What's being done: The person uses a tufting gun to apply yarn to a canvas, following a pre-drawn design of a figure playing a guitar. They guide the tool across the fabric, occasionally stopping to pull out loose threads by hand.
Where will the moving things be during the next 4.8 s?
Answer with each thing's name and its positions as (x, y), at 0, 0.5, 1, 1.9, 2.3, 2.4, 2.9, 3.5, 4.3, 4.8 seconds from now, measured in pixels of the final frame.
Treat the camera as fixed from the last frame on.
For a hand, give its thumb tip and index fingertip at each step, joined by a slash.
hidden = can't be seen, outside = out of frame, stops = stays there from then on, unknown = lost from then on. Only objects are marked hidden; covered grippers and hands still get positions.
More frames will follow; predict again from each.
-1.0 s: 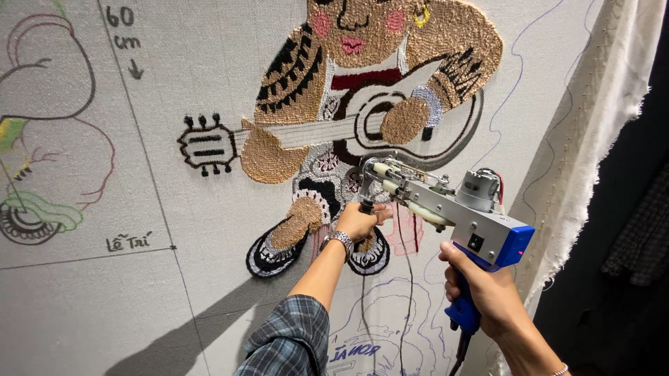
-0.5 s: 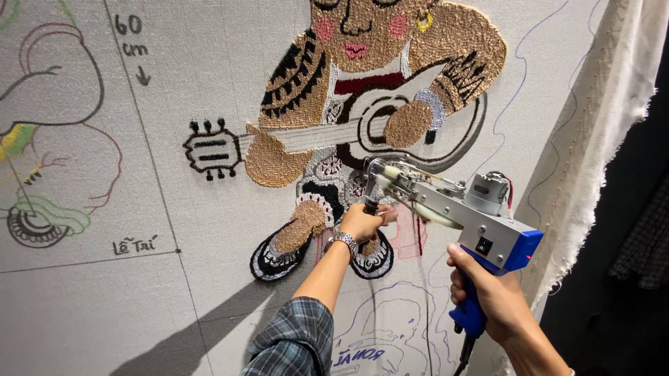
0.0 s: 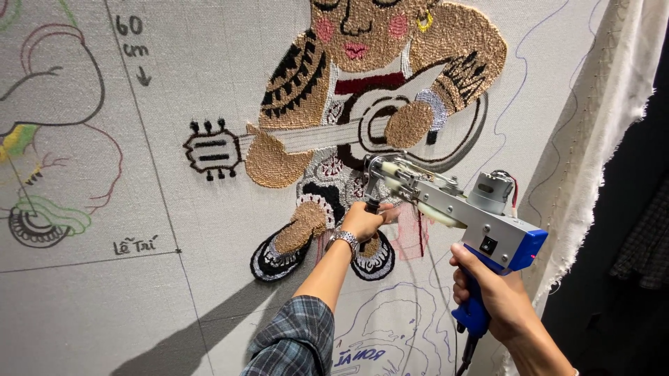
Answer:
blue and silver tufting gun: (474, 220) (517, 232) (523, 235) (490, 226) (469, 229) (469, 230) (472, 228) (480, 230) (526, 239) (520, 237)
dark yarn strand: (432, 272) (429, 283) (427, 288) (421, 287) (410, 283) (409, 283) (417, 281) (432, 281) (445, 289) (444, 289)
left hand: (399, 214)/(391, 211) (427, 221)/(429, 222) (433, 238)/(428, 238) (418, 230)/(410, 229) (398, 220)/(392, 222) (397, 220)/(391, 223) (400, 220)/(395, 220) (402, 217)/(398, 219) (435, 228)/(438, 229) (434, 236)/(431, 241)
right hand: (457, 249)/(455, 264) (514, 267)/(500, 275) (524, 274)/(516, 288) (488, 263)/(482, 273) (458, 261)/(456, 272) (458, 262)/(455, 273) (461, 259)/(459, 274) (467, 261)/(464, 275) (526, 278)/(514, 291) (527, 277)/(510, 286)

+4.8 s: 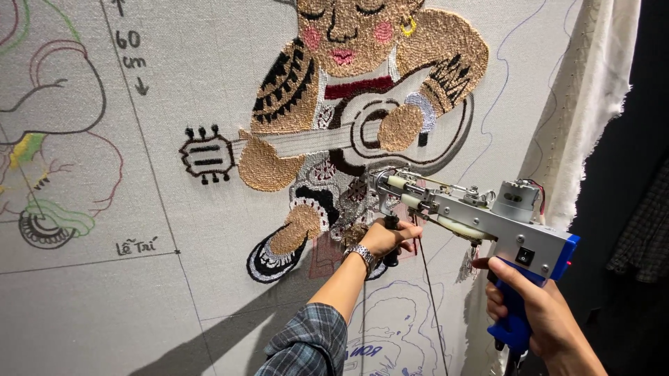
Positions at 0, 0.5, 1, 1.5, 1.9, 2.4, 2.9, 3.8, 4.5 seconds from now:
blue and silver tufting gun: (495, 227) (481, 223) (451, 233) (452, 231) (457, 230) (458, 228) (465, 225) (499, 227) (502, 227)
dark yarn strand: (429, 280) (421, 282) (412, 279) (414, 281) (419, 278) (431, 274) (428, 278) (438, 287) (441, 287)
left hand: (419, 230)/(417, 235) (412, 224)/(411, 227) (394, 218)/(393, 217) (388, 216)/(387, 215) (389, 215)/(388, 215) (390, 214)/(389, 214) (396, 212)/(393, 214) (424, 228)/(424, 230) (426, 229)/(426, 228)
right hand: (498, 262)/(485, 273) (478, 256)/(465, 265) (440, 263)/(449, 274) (438, 259)/(438, 270) (440, 256)/(438, 271) (442, 255)/(441, 269) (452, 251)/(443, 263) (498, 263)/(482, 271) (500, 263)/(485, 272)

